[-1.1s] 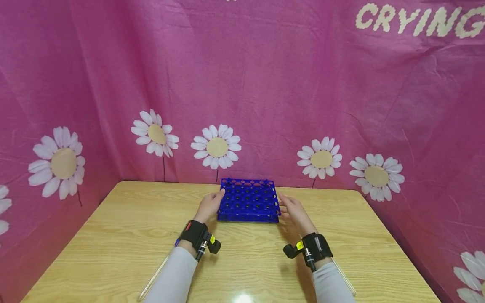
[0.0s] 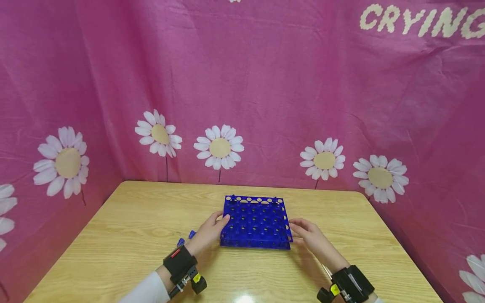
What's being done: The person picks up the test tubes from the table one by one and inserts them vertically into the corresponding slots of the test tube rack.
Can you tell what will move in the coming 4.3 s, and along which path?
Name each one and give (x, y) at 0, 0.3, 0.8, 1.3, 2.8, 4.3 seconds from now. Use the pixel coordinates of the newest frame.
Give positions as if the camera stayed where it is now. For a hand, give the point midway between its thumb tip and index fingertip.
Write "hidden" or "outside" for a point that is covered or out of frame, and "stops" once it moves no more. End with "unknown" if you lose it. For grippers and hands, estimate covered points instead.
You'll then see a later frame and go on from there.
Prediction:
blue test tube rack: (256, 222) (256, 230) (255, 242) (255, 256) stops
left hand: (230, 210) (229, 218) (225, 231) (221, 244) (181, 226) (183, 246)
right hand: (290, 219) (292, 228) (296, 242) (299, 254) (294, 257) (293, 258)

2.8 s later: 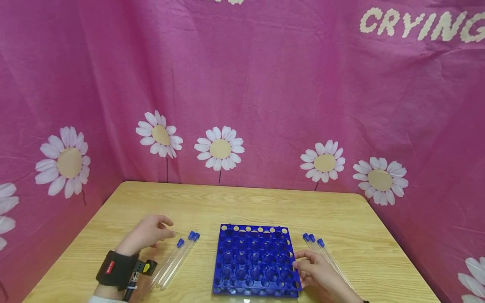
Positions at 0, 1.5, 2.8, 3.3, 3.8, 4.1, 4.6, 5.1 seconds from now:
clear test tube with blue cap: (166, 265) (168, 262) (196, 225) (218, 229) (221, 237) stops
left hand: (181, 226) (182, 247) (203, 207) (223, 211) (227, 222) (228, 225) (228, 226) (218, 222)

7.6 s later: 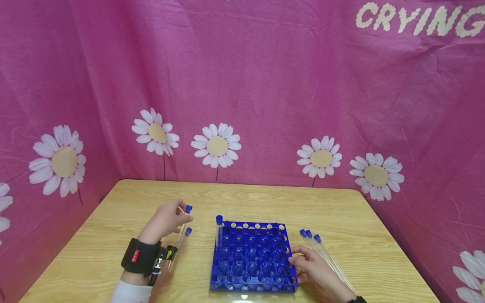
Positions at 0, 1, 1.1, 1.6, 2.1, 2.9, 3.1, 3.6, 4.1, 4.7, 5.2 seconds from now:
clear test tube with blue cap: (180, 233) (233, 235) (235, 236) (236, 238) (233, 236) (233, 238) (233, 238) (235, 234) stops
left hand: (195, 213) (239, 215) (241, 217) (243, 219) (241, 216) (241, 217) (242, 217) (237, 215) (199, 210) (187, 233) (185, 240)

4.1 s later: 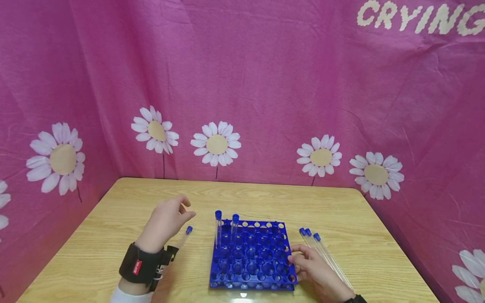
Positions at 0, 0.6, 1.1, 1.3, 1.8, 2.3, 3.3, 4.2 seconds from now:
clear test tube with blue cap: (177, 249) (177, 249) (176, 249) (177, 249) (182, 239) (198, 234) (249, 238) (249, 240)
left hand: (198, 208) (187, 232) (184, 238) (184, 238) (192, 221) (206, 209) (254, 222) (254, 223)

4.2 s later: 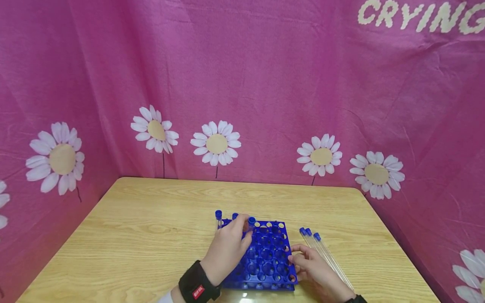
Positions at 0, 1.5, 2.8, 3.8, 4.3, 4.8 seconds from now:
left hand: (254, 223) (253, 220) (216, 205) (224, 221) stops
right hand: (288, 251) (288, 252) (288, 251) (293, 248) (327, 233) (329, 243)

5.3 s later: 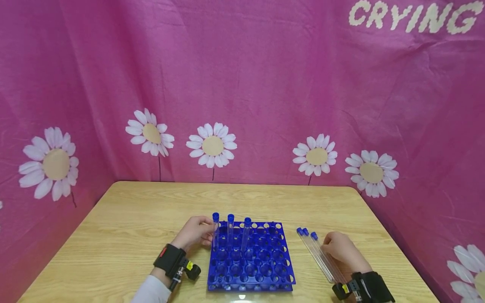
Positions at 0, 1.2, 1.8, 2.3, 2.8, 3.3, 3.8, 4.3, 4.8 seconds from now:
clear test tube with blue cap: (330, 261) (328, 236) (297, 221) (265, 228) (259, 232) stops
right hand: (323, 243) (325, 219) (300, 210) (271, 219) (264, 225) (262, 228) (264, 226) (291, 207) (306, 217)

